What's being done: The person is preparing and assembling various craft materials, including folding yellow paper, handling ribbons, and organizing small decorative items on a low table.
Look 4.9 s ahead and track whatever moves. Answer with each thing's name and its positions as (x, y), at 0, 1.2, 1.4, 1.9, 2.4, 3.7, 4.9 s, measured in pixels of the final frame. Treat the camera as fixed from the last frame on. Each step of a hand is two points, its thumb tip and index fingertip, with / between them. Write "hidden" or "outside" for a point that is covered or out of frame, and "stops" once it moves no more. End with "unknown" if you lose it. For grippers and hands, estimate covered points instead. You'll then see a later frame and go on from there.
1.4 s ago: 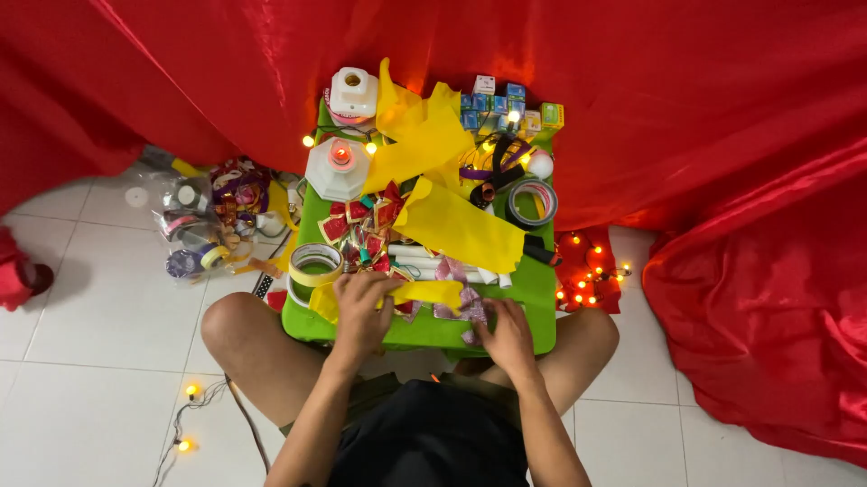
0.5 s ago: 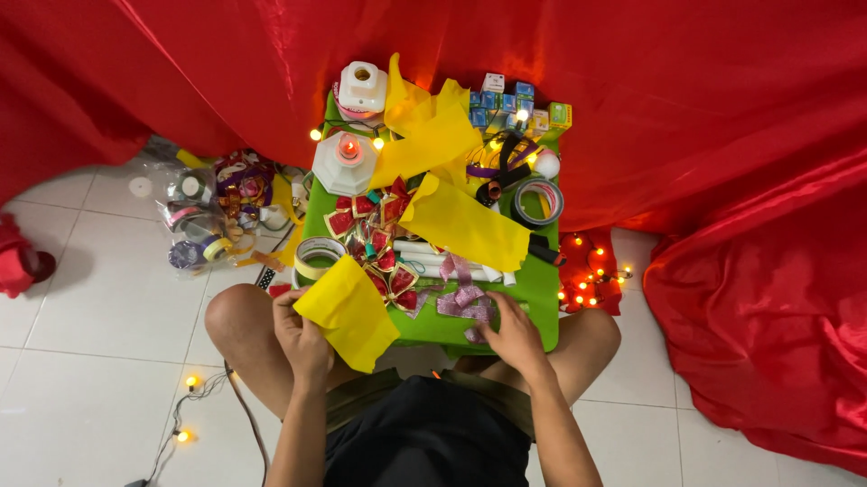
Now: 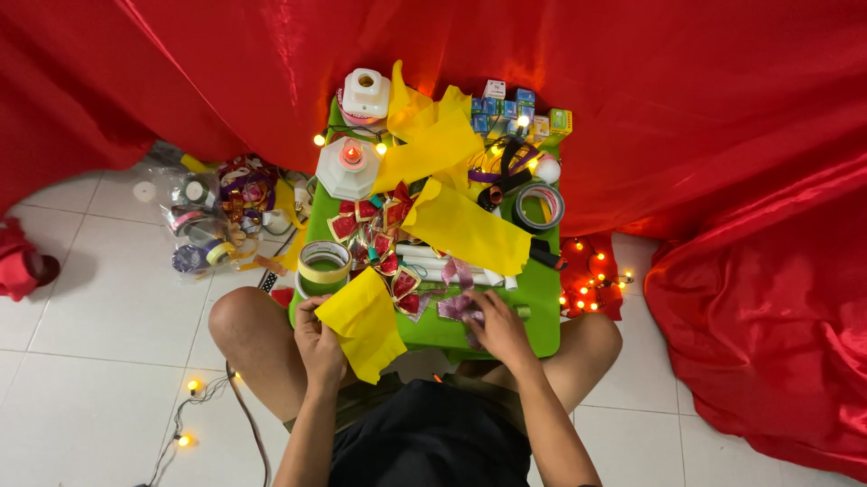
pink ribbon: (461, 303) (483, 279) (518, 276) (620, 270) (568, 277) (532, 283) (532, 286)
right hand: (467, 321)/(466, 296) (500, 295)/(498, 286) (536, 288)/(538, 282) (641, 276)/(655, 280) (588, 281)/(596, 273) (469, 319)/(466, 304) (541, 298)/(553, 282)

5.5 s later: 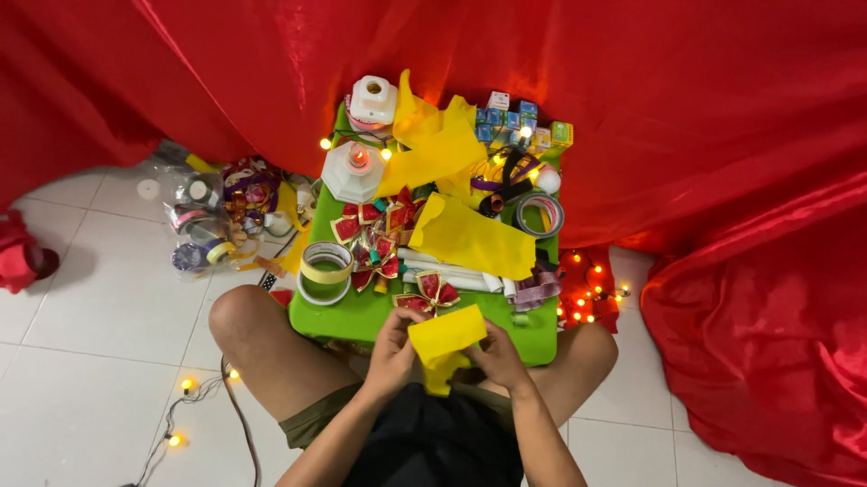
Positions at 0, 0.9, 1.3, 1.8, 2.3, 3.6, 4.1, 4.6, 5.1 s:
small yellow crepe paper strip: (446, 341) (532, 323) (530, 332) (442, 341) (394, 324) (401, 341) stops
wide yellow crepe paper sheet: (473, 238) (473, 238) (473, 238) (473, 238) (465, 239) (469, 96) (469, 112) stops
tapered yellow crepe paper sheet: (432, 160) (432, 160) (432, 160) (432, 160) (432, 160) (432, 160) (432, 160) (429, 160) (469, 54)
red bow with gold trim: (429, 295) (436, 300) (356, 226) (349, 229) stops
left hand: (425, 330)/(424, 324) (424, 310)/(426, 311) (365, 246)/(361, 227) (419, 327)/(434, 320) (384, 314)/(383, 294) (391, 322)/(399, 312) stops
right hand: (459, 351)/(458, 326) (554, 334)/(555, 317) (552, 340)/(552, 319) (466, 354)/(456, 336) (477, 251)/(473, 231) (519, 109)/(515, 110) (481, 152)/(514, 125) (465, 167)/(477, 159) (511, 78)/(517, 72)

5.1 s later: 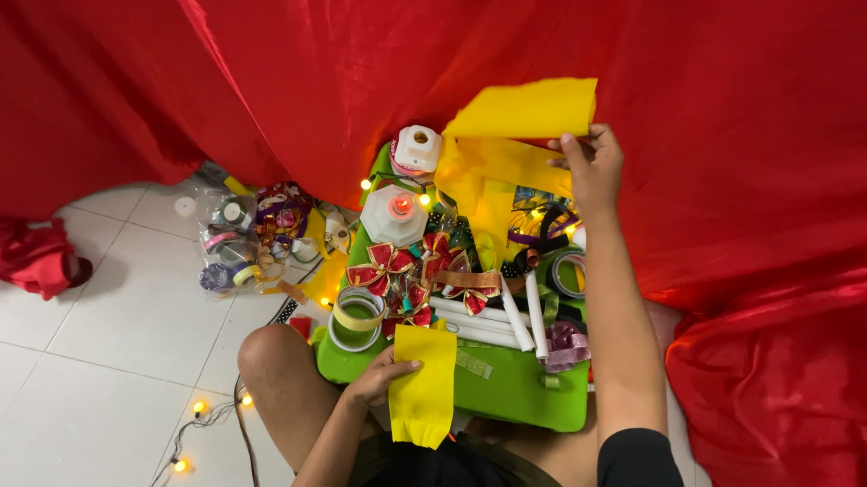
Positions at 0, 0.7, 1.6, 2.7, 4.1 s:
small yellow crepe paper strip: (423, 386) (434, 376) (547, 147) (531, 168) (531, 168)
tapered yellow crepe paper sheet: (526, 110) (527, 155) hidden hidden hidden
left hand: (415, 365)/(422, 355) (427, 371)/(434, 352) (405, 358)/(426, 344) (442, 378)/(450, 371) (453, 358)/(460, 359)
right hand: (566, 137)/(571, 130) (466, 339)/(461, 353) (572, 167)/(562, 158) (505, 308)/(507, 294) (492, 307)/(491, 290)

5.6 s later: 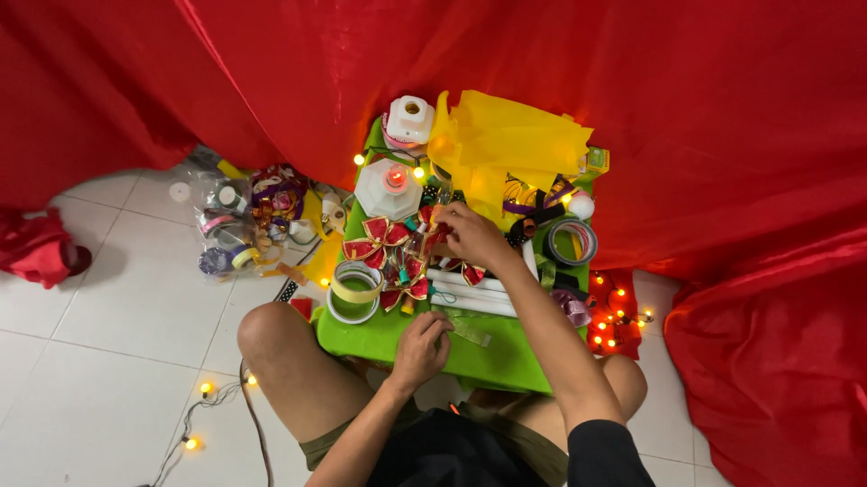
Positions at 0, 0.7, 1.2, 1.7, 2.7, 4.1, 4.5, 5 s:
red bow with gold trim: (433, 227) (433, 227) (433, 227) (433, 227) (437, 235) (466, 265) (471, 263) (481, 270)
yellow tube wrapped in copper ribbon: hidden hidden hidden hidden (432, 249) (451, 244) (452, 242) (459, 251)
clear flame-shaped light bulb: hidden hidden hidden hidden hidden (484, 201) (494, 197) (509, 207)
left hand: (442, 329)/(451, 331) (439, 328)/(449, 329) (440, 327)/(448, 328) (441, 327)/(450, 328) (439, 330)/(448, 331) (448, 256)/(445, 237) (451, 255)/(447, 235) (462, 262)/(457, 242)
right hand: (454, 237)/(438, 223) (458, 263)/(459, 239) (485, 259)/(474, 243) (460, 244)/(455, 225) (461, 236)/(456, 220) (476, 254)/(471, 247) (486, 255)/(474, 246) (495, 259)/(485, 249)

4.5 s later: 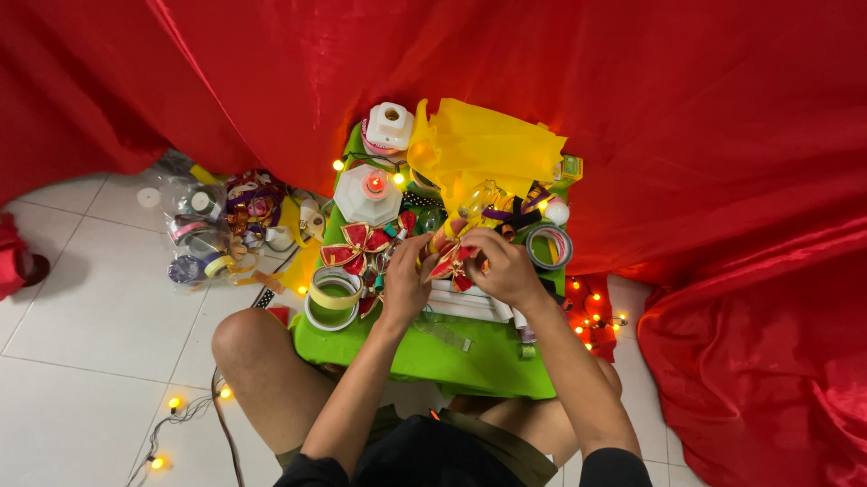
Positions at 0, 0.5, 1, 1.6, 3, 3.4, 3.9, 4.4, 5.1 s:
red bow with gold trim: (457, 262) (466, 269) (467, 271) (456, 265) (408, 237) stops
yellow tube wrapped in copper ribbon: (438, 242) (444, 250) (449, 250) (381, 224) (442, 302) (445, 305) (391, 295) (381, 302) (389, 306)
clear flame-shaped light bulb: (478, 199) (493, 208) (500, 206) (387, 156) (476, 257) (550, 241) (527, 241) (479, 224) hidden
left hand: (436, 254)/(433, 235) (447, 261)/(443, 242) (451, 262)/(446, 244) (385, 247)/(381, 224) (444, 319)/(430, 302) (434, 328)/(431, 308) (400, 309)/(395, 283) (390, 311)/(381, 288) (392, 313)/(386, 291)
right hand: (471, 254)/(459, 245) (479, 258)/(470, 248) (478, 263)/(471, 255) (474, 261)/(466, 248) (465, 279)/(478, 254) (557, 245)/(557, 234) (526, 240)/(532, 228) (465, 221)/(479, 204) (436, 266)/(435, 261)

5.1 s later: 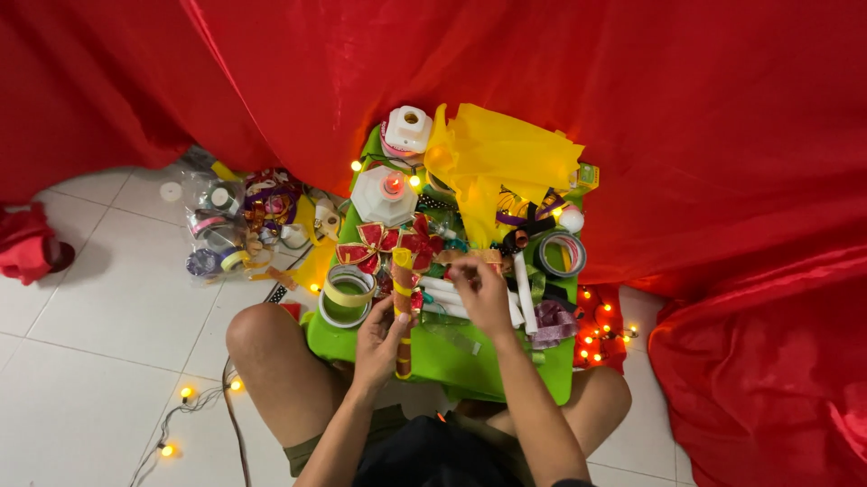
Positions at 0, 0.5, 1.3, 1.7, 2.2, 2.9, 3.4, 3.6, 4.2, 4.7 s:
yellow tube wrapped in copper ribbon: (402, 310) (448, 316) (460, 316) (459, 315) (431, 312) (450, 318) (481, 305) (468, 314) (442, 330) (448, 320)
left hand: (405, 317)/(400, 294) (450, 335)/(441, 310) (454, 334)/(448, 313) (461, 337)/(458, 313) (426, 313)/(436, 296) (422, 323)/(433, 308) (404, 331)/(393, 321) (411, 323)/(408, 316) (425, 324)/(424, 304) (433, 316)/(429, 287)
right hand: (451, 271)/(450, 266) (461, 324)/(482, 310) (486, 320)/(492, 314) (505, 313)/(506, 310) (465, 358)/(448, 355) (474, 364)/(480, 345) (492, 356)/(508, 344) (490, 360)/(503, 347) (467, 375)/(486, 337) (490, 352)/(482, 342)

